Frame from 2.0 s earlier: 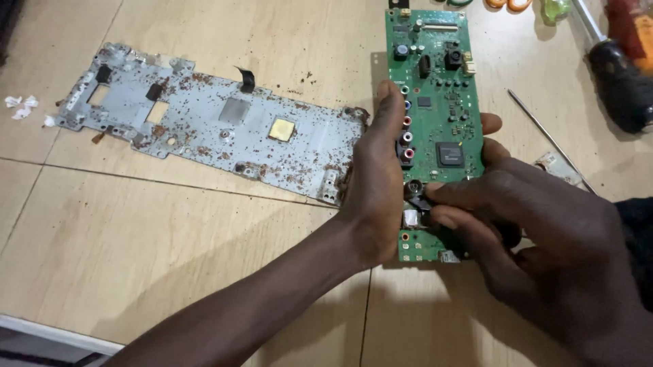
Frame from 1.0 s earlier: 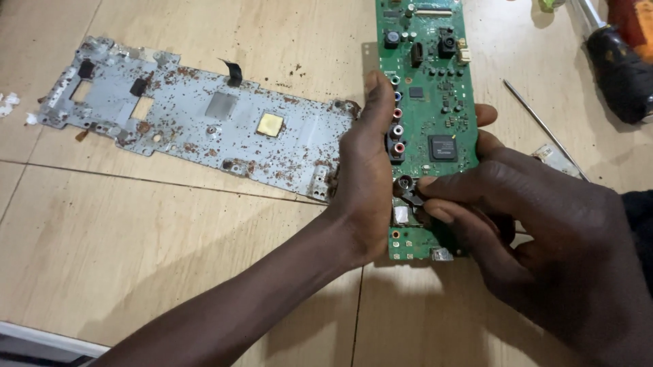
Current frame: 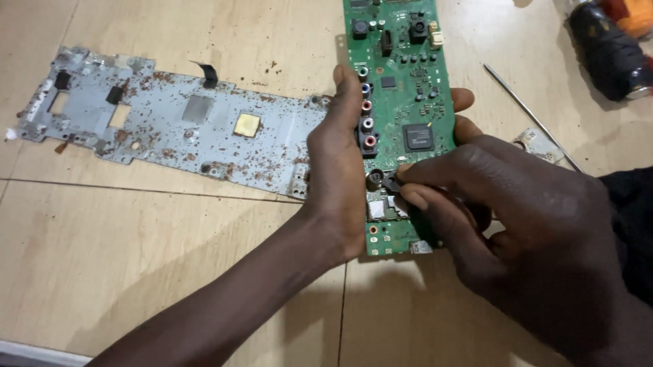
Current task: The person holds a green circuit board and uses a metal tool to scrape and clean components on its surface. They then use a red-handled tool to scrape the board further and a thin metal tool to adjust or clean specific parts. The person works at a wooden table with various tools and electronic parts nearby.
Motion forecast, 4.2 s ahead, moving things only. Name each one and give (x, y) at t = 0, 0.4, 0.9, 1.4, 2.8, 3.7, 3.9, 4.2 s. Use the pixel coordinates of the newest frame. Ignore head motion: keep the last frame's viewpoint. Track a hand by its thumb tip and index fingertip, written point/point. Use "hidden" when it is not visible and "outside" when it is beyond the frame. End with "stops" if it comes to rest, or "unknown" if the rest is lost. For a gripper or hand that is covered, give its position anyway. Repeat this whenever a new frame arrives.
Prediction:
green circuit board: (402, 114) (402, 113) (403, 112) (380, 106) (326, 99) (332, 78) (319, 64) (333, 57)
flat metal blade: (394, 186) (394, 188) (396, 187) (394, 183) (433, 198) (410, 185) (479, 185) (503, 171)
left hand: (339, 66)/(450, 82) (336, 63)/(454, 82) (339, 63)/(457, 81) (316, 63)/(440, 82) (353, 81)/(373, 68) (347, 62)/(376, 67) (341, 47)/(366, 52) (348, 54)/(387, 77)
right hand: (413, 191)/(407, 183) (413, 193)/(408, 188) (411, 190)/(410, 187) (412, 190)/(407, 173) (396, 187)/(391, 179) (428, 171)/(416, 184) (423, 193)/(425, 169) (454, 172)/(439, 153)

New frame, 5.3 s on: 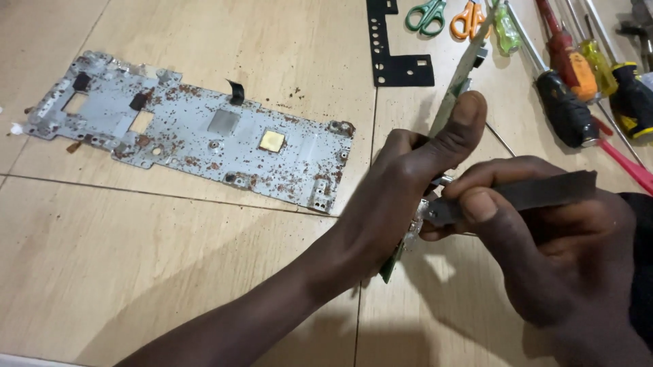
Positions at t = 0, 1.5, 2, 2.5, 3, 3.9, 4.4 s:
green circuit board: (445, 114) (453, 120) (451, 118) (442, 119) (429, 117) (396, 118) (386, 109)
flat metal blade: (513, 197) (510, 197) (508, 195) (505, 211) (518, 219) (493, 230) (492, 223)
left hand: (476, 99)/(452, 174) (492, 110)/(457, 180) (484, 108)/(459, 177) (474, 110)/(457, 164) (466, 110)/(444, 145) (421, 110)/(427, 114) (399, 105)/(396, 78)
right hand: (471, 189)/(451, 188) (467, 197)/(444, 210) (472, 192)/(450, 208) (464, 208)/(446, 210) (470, 208)/(456, 219) (455, 216)/(435, 229) (460, 213)/(441, 223)

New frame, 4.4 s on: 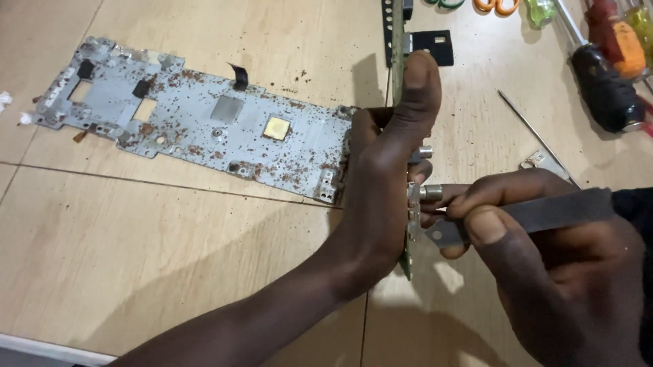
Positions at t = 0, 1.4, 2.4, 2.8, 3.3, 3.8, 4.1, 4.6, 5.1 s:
green circuit board: (399, 87) (394, 90) (391, 88) (395, 90) (401, 93) (405, 96) (431, 118) (451, 127) (446, 128)
flat metal blade: (520, 217) (515, 221) (520, 230) (516, 221) (515, 214) (505, 215) (508, 208) (517, 212) (507, 217)
left hand: (414, 77)/(412, 52) (413, 83)/(420, 50) (423, 84)/(409, 58) (426, 82)/(405, 59) (439, 81)/(422, 81) (445, 86)/(423, 61) (451, 94)/(435, 49) (429, 81)/(472, 132) (419, 82)/(478, 135)
right hand: (483, 205)/(461, 215) (471, 208)/(455, 211) (472, 211)/(449, 216) (475, 205)/(449, 229) (464, 208)/(445, 213) (456, 219)/(437, 218) (458, 216)/(435, 217) (457, 212)/(432, 210) (455, 221)/(430, 218)

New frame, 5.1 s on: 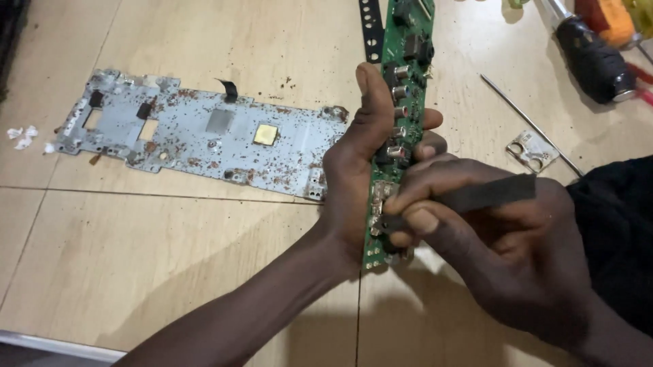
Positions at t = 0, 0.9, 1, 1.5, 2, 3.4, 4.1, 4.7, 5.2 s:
green circuit board: (404, 120) (413, 124) (411, 126) (416, 123) (419, 115) (361, 113) (357, 118) (364, 117) (372, 117)
flat metal blade: (461, 200) (465, 208) (462, 203) (469, 204) (535, 159) (396, 213) stops
left hand: (366, 80)/(441, 123) (377, 86)/(452, 124) (377, 85)/(444, 122) (379, 79)/(452, 122) (359, 72)/(488, 95) (316, 87)/(409, 77) (337, 100)/(392, 87) (341, 97)/(394, 86) (348, 98)/(405, 83)
right hand: (411, 208)/(393, 206) (420, 220)/(399, 221) (414, 213)/(401, 230) (420, 221)/(407, 245) (484, 170)/(453, 157) (411, 228)/(418, 221) (405, 225)/(425, 238) (411, 227)/(430, 241) (409, 222)/(431, 243)

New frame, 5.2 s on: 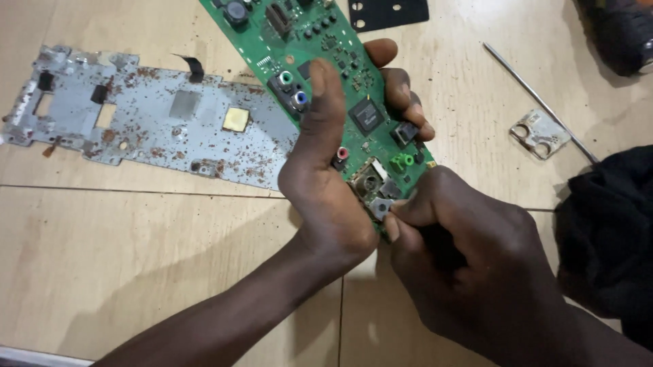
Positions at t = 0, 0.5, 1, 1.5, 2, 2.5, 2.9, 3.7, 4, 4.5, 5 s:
green circuit board: (349, 98) (350, 99) (347, 95) (353, 95) (357, 95) (357, 93) (361, 94) (346, 82) (348, 88) (348, 93) (353, 92)
flat metal blade: (384, 209) (382, 208) (386, 209) (382, 209) (380, 208) (381, 205) (385, 211) (436, 190) (416, 207) (410, 219) (386, 212)
left hand: (316, 74)/(390, 53) (320, 75)/(390, 54) (313, 71)/(385, 53) (318, 70)/(390, 55) (323, 70)/(399, 54) (325, 68)/(396, 56) (328, 67)/(401, 56) (310, 35)/(415, 34) (313, 40)/(411, 41) (316, 48)/(403, 45) (322, 50)/(410, 46)
right hand: (396, 221)/(422, 245) (394, 224)/(416, 241) (400, 229)/(426, 238) (392, 234)/(413, 231) (397, 236)/(413, 231) (395, 234)/(416, 235) (401, 236)/(426, 238) (408, 199)/(412, 172) (392, 215)/(393, 185) (385, 222)/(394, 201) (385, 219)/(396, 207)

